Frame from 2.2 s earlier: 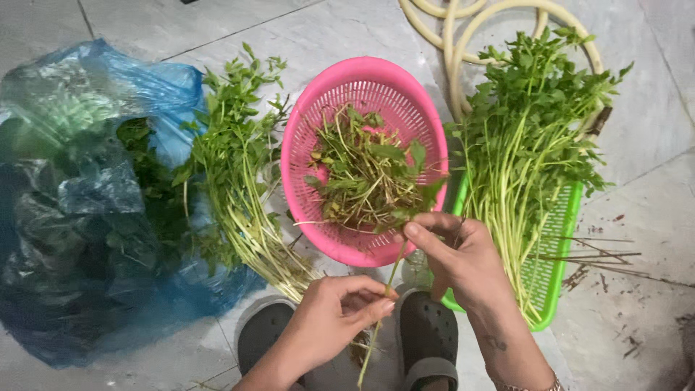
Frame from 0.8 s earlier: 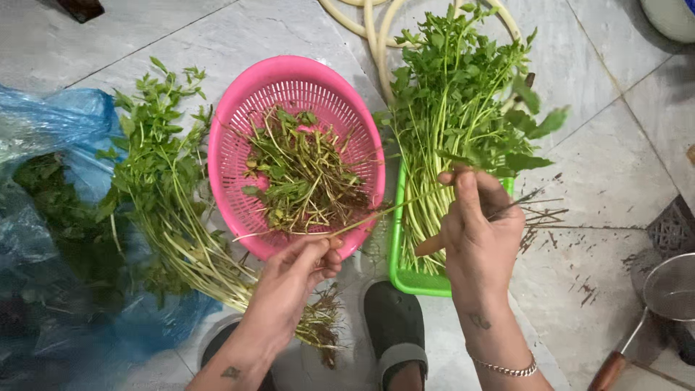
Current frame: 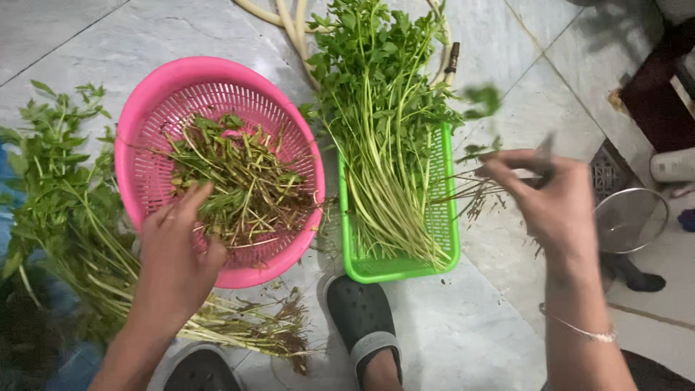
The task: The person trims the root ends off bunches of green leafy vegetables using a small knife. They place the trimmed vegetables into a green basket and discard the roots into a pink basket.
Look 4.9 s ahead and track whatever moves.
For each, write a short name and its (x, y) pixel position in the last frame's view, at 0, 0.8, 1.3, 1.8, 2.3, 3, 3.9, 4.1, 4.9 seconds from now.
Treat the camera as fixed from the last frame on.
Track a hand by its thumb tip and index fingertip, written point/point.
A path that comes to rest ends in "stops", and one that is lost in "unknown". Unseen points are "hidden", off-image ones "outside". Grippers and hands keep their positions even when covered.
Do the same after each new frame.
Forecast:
small knife: (546, 157) (448, 159) (427, 188) (414, 201) (235, 307) (254, 322) (193, 229) (190, 201) (256, 94)
long leafy green stalk: hidden hidden hidden hidden hidden (168, 306) (128, 212) (80, 145) (199, 101)
left hand: (213, 242)/(211, 184) (162, 304)/(168, 277) (147, 304)/(153, 295) (171, 323)/(178, 359) (166, 339)/(173, 348) (159, 310)/(182, 298) (181, 293)/(198, 281) (139, 256)/(180, 233) (177, 262)/(213, 269)
right hand: (482, 168)/(486, 159) (422, 169)/(429, 163) (400, 206)/(412, 200) (381, 209)/(384, 204) (249, 317)/(237, 298) (240, 361)/(243, 348) (134, 255)/(153, 254) (129, 244)/(136, 244) (193, 108)/(195, 110)

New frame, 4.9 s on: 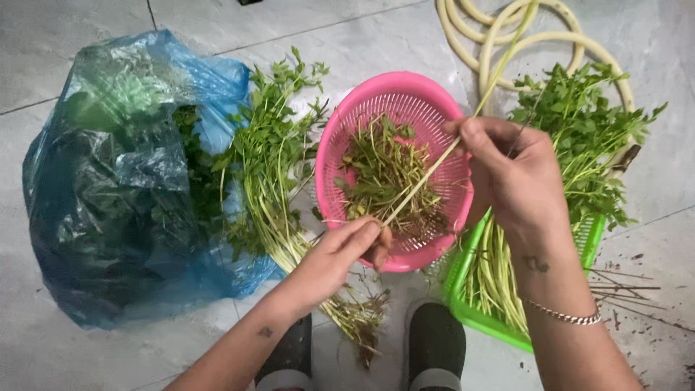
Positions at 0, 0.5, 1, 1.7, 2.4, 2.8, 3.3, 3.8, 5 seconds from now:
small knife: (519, 136) (512, 147) (523, 141) (556, 138) outside (639, 165) outside (631, 247) (324, 301)
long leafy green stalk: (469, 123) (465, 128) (474, 130) (500, 126) (616, 128) (583, 138) (662, 175) hidden hidden
left hand: (375, 228)/(393, 246) (373, 226)/(394, 242) (379, 227)/(390, 246) (378, 234)/(393, 252) (384, 198)/(382, 163) (468, 198)/(470, 209) (397, 239)/(395, 254) (369, 240)/(375, 208) (284, 263)/(283, 282)
right hand: (462, 126)/(453, 126) (465, 127)/(447, 132) (477, 116)/(458, 136) (514, 109)/(491, 116) (620, 120)/(583, 128) (582, 136)/(557, 149) (678, 167)/(637, 165) (604, 251)/(604, 259) (325, 312)/(336, 303)

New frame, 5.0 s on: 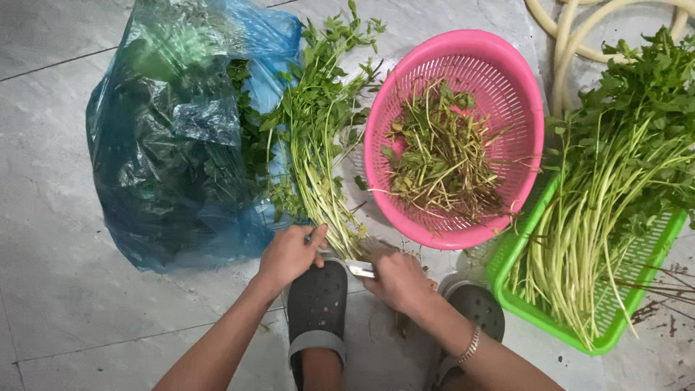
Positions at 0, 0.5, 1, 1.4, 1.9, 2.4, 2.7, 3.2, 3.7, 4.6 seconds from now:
small knife: (362, 268) (405, 274) (506, 166) (598, 165) (663, 137) (675, 128) (694, 120) outside outside (598, 242)
thick pale green stalk: hidden (367, 221) (448, 158) (502, 182) (524, 177) (534, 166) (552, 154) (558, 144) (624, 116) (524, 208)
left hand: (326, 227)/(322, 246) (374, 228)/(383, 224) (435, 229)/(435, 240) (456, 233)/(464, 245) (435, 215)/(461, 228) (431, 221)/(452, 239) (426, 233)/(444, 247) (427, 233)/(440, 244) (421, 200)/(438, 202) (513, 143)/(534, 142)
right hand: (363, 279)/(373, 272) (379, 294)/(380, 287) (444, 177)/(435, 174) (521, 151)/(511, 153) (599, 110)/(580, 122) (614, 98)/(588, 114) (633, 82)/(604, 94) (641, 70)/(624, 88) outside/(664, 81) (529, 239)/(516, 232)

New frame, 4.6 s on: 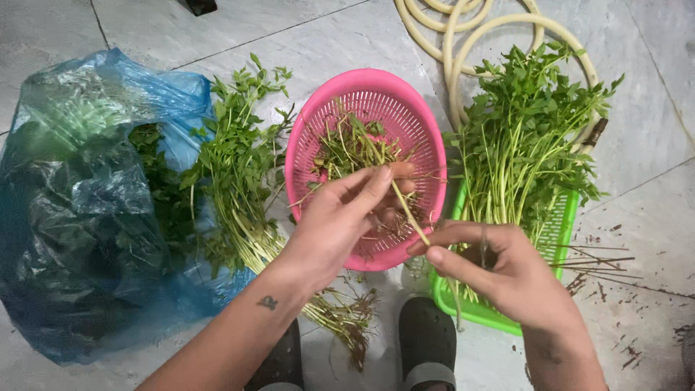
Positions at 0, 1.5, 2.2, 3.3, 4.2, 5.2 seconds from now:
small knife: (484, 248) (590, 216) (638, 295) (547, 303) (552, 308) (578, 315)
thick pale green stalk: (418, 230) (554, 265) (563, 272) (535, 277) stops
left hand: (390, 177)/(412, 171) (422, 257)/(430, 260) (470, 306)/(476, 257) (359, 234)/(363, 206) (335, 254)/(341, 234) (320, 249)/(330, 235)
right hand: (431, 256)/(421, 251) (556, 215)/(583, 241) (580, 264)/(561, 268) (527, 311)/(552, 328) (540, 309)/(550, 317) (548, 307)/(558, 324)

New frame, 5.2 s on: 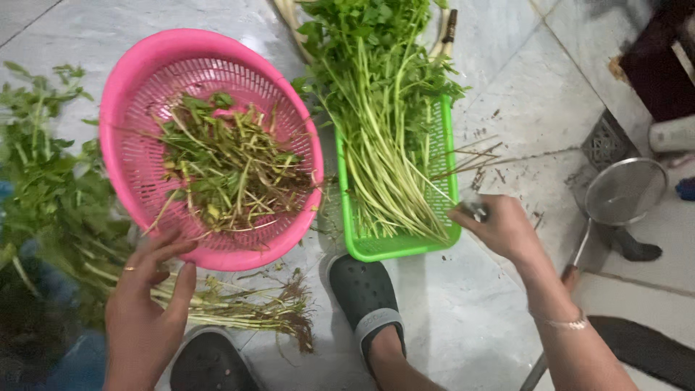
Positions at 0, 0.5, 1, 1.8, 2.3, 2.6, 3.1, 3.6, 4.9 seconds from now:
small knife: (474, 211) (298, 147) (278, 168) (306, 168) (269, 277) (253, 307) (233, 320) (244, 301) (241, 303)
bunch of leafy greens with roots: (71, 244) (71, 244) (71, 244) (71, 244) (71, 244) (71, 244) (88, 283) (106, 278) (95, 280)
left hand: (190, 268)/(194, 247) (93, 274)/(51, 265) (174, 262)/(145, 224) (59, 214)/(54, 197) (164, 309)/(170, 335) (153, 320)/(165, 334) (163, 308)/(173, 325) (152, 305)/(182, 294) (143, 292)/(155, 298)
right hand: (448, 215)/(462, 225) (252, 171)/(275, 172) (260, 206)/(265, 191) (276, 202)/(284, 186) (240, 294)/(238, 289) (239, 327)/(238, 310) (217, 360)/(197, 322) (221, 323)/(221, 311) (216, 327)/(224, 323)

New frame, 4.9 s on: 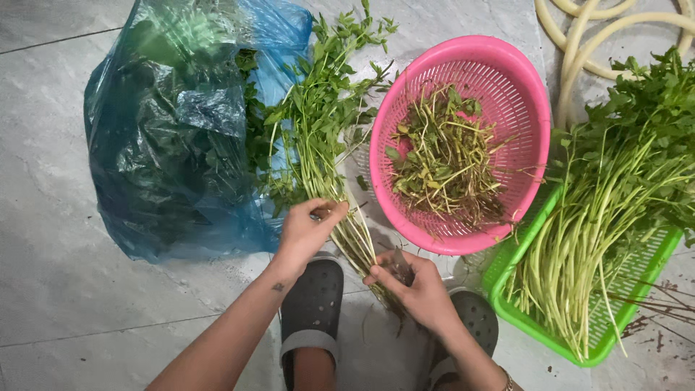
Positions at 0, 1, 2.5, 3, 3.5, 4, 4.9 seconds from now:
small knife: (400, 266) (397, 267) (392, 277) (384, 284) (382, 286) (382, 284) (399, 278)
bunch of leafy greens with roots: (320, 174) (323, 162) (335, 163) (329, 163) (341, 156) (336, 156) (371, 170)
left hand: (346, 205)/(341, 214) (414, 200)/(416, 149) (336, 174)/(352, 186) (354, 184)/(357, 188) (354, 169)/(370, 176) (341, 168)/(360, 164) (399, 177)/(424, 149)
right hand: (372, 269)/(376, 270) (371, 271)/(371, 274) (367, 280)/(368, 284) (362, 288)/(358, 274) (361, 291)/(358, 281) (361, 288)/(359, 279) (371, 276)/(366, 271)

